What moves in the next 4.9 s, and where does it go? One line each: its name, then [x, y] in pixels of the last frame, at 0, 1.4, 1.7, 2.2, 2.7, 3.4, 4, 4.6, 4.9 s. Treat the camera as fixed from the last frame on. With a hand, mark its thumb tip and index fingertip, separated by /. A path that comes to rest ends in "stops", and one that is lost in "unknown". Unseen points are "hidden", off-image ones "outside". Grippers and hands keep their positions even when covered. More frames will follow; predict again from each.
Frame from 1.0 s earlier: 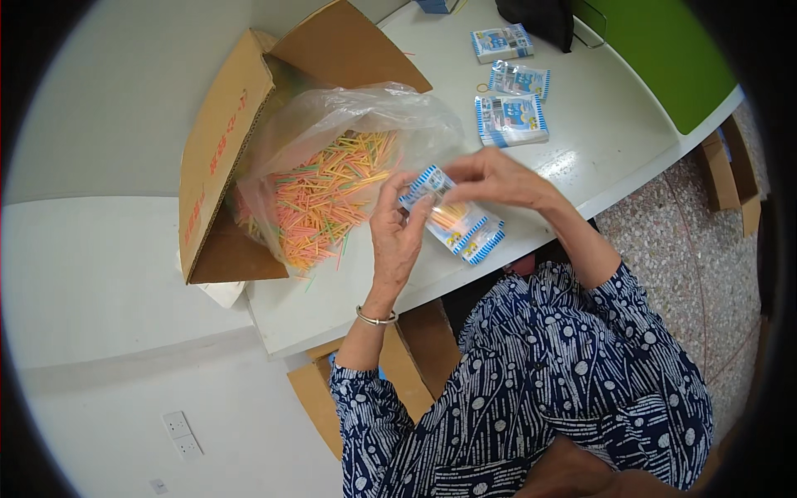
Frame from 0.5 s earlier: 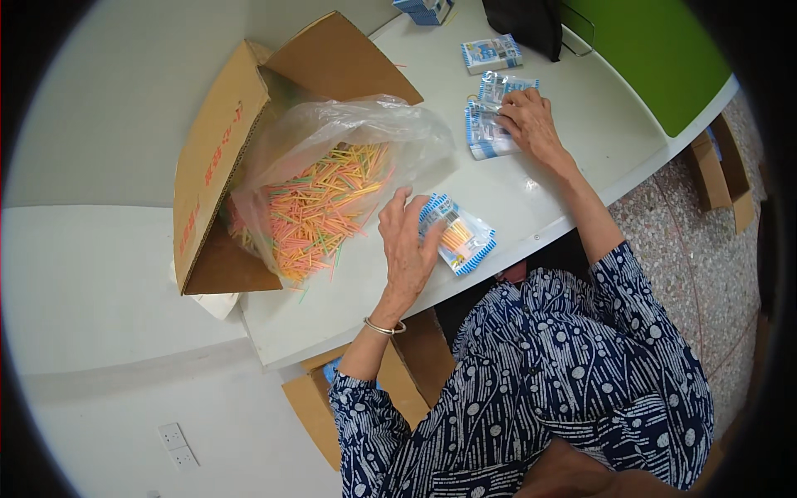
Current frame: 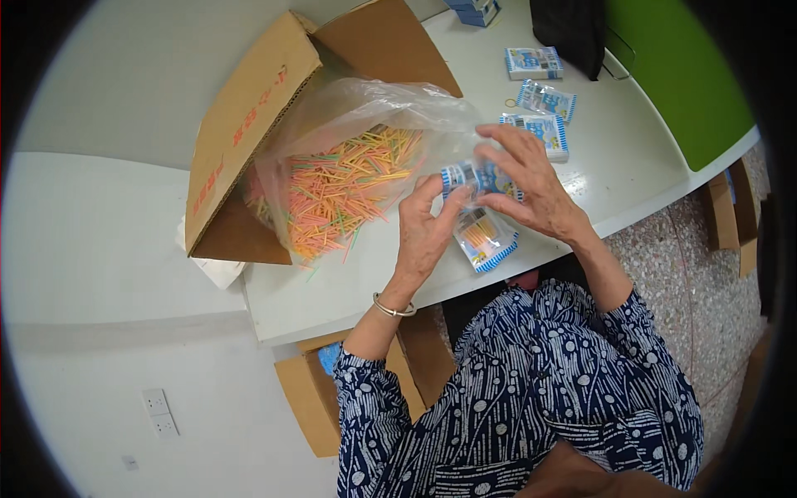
blue and white plastic packet: [481, 182] [462, 205] [468, 205] [430, 172] [385, 151] [417, 164] [399, 155] stops
bunch of thin colorful sticks: hidden hidden hidden [357, 160] [367, 159] [360, 150] [366, 160] [374, 173] [360, 159]
left hand: [467, 196]/[465, 184] [378, 162]/[388, 144] [377, 162]/[381, 146] [343, 144]/[354, 142] [361, 141]/[363, 138] [356, 135]/[357, 134] [363, 150]/[377, 144] [390, 159]/[389, 152] [366, 146]/[371, 139]
right hand: [486, 193]/[484, 159] [468, 194]/[487, 204] [473, 194]/[488, 204] [434, 170]/[437, 185] [383, 144]/[375, 146] [423, 157]/[419, 162] [407, 147]/[396, 150] [401, 151]/[390, 150] [405, 147]/[398, 149]

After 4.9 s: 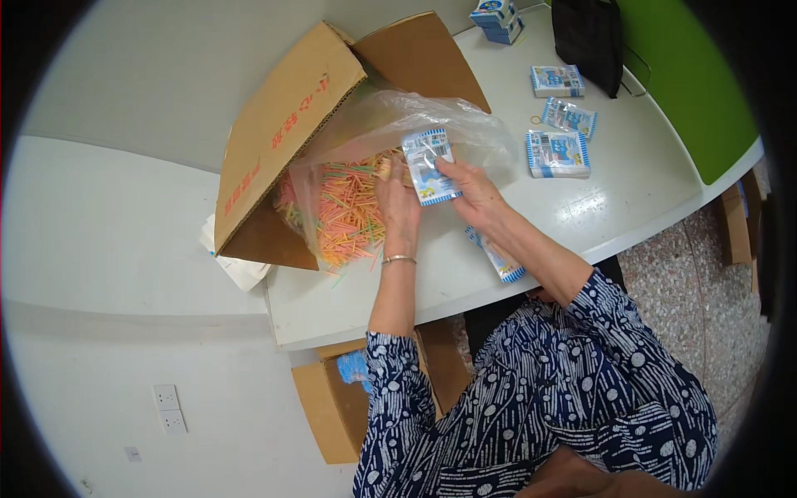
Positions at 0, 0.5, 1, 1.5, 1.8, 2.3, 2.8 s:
blue and white plastic packet: [431, 166] [457, 185] [476, 198] [484, 201] [487, 211] [486, 217] [493, 227]
bunch of thin colorful sticks: [392, 169] [401, 168] [412, 167] [437, 178] [451, 181] [491, 222] [497, 232]
left hand: [399, 156]/[403, 150] [383, 148]/[384, 143] [392, 142]/[415, 144] [421, 147]/[443, 161] [453, 166]/[464, 166] [473, 196]/[472, 174] [491, 213]/[493, 194]
right hand: [437, 159]/[429, 161] [467, 179]/[462, 186] [482, 192]/[474, 198] [492, 197]/[480, 203] [493, 204]/[480, 208] [491, 207]/[478, 207] [497, 241]/[499, 241]

